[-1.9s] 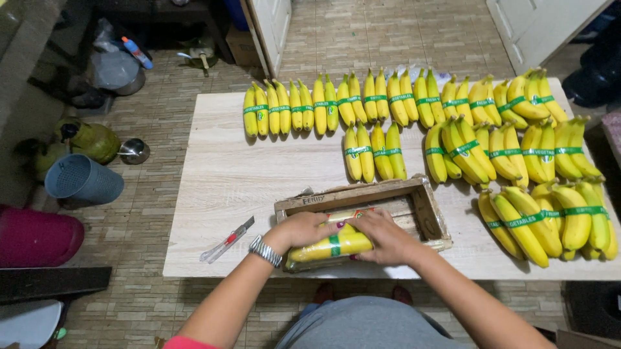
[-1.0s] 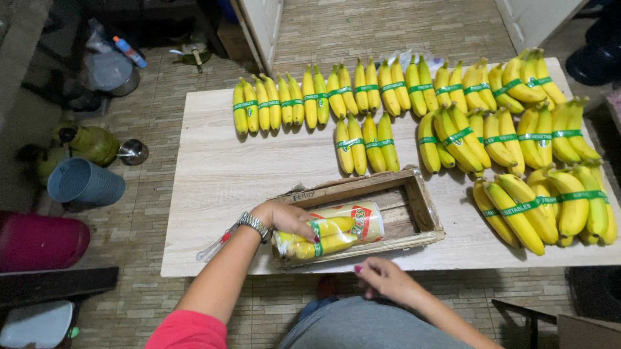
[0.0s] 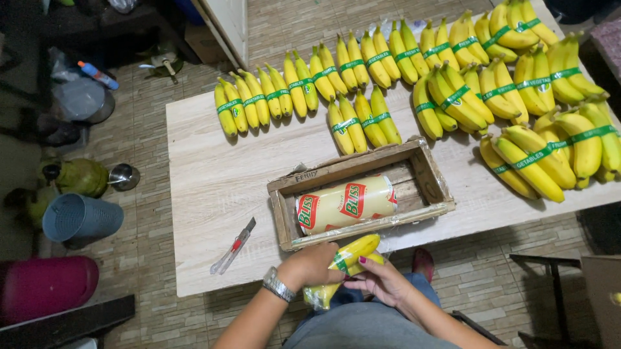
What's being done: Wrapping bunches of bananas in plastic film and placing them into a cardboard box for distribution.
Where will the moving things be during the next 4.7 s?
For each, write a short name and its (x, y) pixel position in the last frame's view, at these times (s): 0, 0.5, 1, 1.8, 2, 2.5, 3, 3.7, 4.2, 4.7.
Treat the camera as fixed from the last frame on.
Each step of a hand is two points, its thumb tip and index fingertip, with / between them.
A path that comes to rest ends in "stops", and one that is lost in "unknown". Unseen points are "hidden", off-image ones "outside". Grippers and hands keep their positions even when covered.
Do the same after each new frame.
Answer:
plastic-wrapped banana bunch with green band: (342, 269) (340, 263) (338, 261) (361, 263) (347, 263) (345, 272) (349, 280) (350, 277) (365, 272) (337, 282)
red and clear utility knife: (235, 246) (235, 246) (249, 224) (250, 244) (251, 251) (252, 266) (249, 249) (248, 258) stops
left hand: (346, 279)/(337, 266) (282, 241)/(270, 234) (249, 234)/(253, 229) (368, 245)/(388, 227) (343, 252)/(360, 232) (239, 280)/(270, 255) (253, 261)/(255, 239) (333, 284)/(321, 253) (352, 286)/(362, 255) (352, 285)/(351, 257)
right hand: (360, 262)/(353, 252) (356, 255)/(354, 246) (356, 255)/(356, 242) (354, 255)/(357, 245) (356, 257)/(356, 242) (361, 264)/(360, 257) (368, 273)/(365, 262) (367, 269)/(366, 261) (364, 272)/(364, 260) (385, 248)/(374, 249)

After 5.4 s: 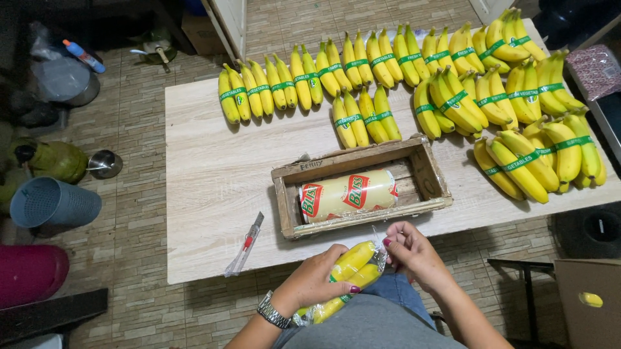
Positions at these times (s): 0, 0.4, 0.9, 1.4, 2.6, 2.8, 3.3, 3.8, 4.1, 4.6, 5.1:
plastic-wrapped banana bunch with green band: (340, 284) (340, 287) (340, 287) (334, 285) (341, 264) (342, 268) (346, 271) (337, 262) (336, 259) (339, 262) (346, 253)
left hand: (355, 290)/(349, 258) (357, 294)/(353, 263) (360, 297)/(361, 238) (355, 296)/(359, 255) (342, 259)/(350, 231) (347, 263)/(355, 236) (352, 269)/(355, 243) (341, 258)/(346, 234) (339, 256)/(347, 234) (341, 258)/(352, 232) (350, 248)/(360, 235)
right hand: (387, 241)/(386, 235) (387, 238)/(385, 239) (363, 252)/(360, 250) (369, 250)/(359, 246) (386, 232)/(372, 210) (368, 238)/(364, 220) (374, 235)/(375, 239) (377, 210)/(357, 214) (366, 221)/(359, 217) (376, 207)/(359, 205) (377, 212)/(355, 213)

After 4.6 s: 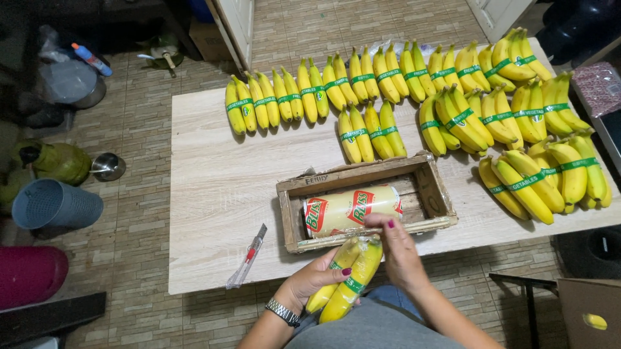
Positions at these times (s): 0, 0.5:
left hand: (348, 274)/(359, 247) (357, 265)/(366, 250)

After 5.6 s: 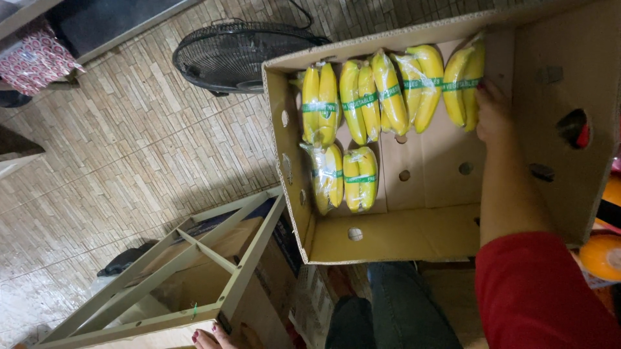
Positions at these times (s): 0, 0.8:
right hand: (476, 84)/(471, 76) (455, 116)/(486, 97)

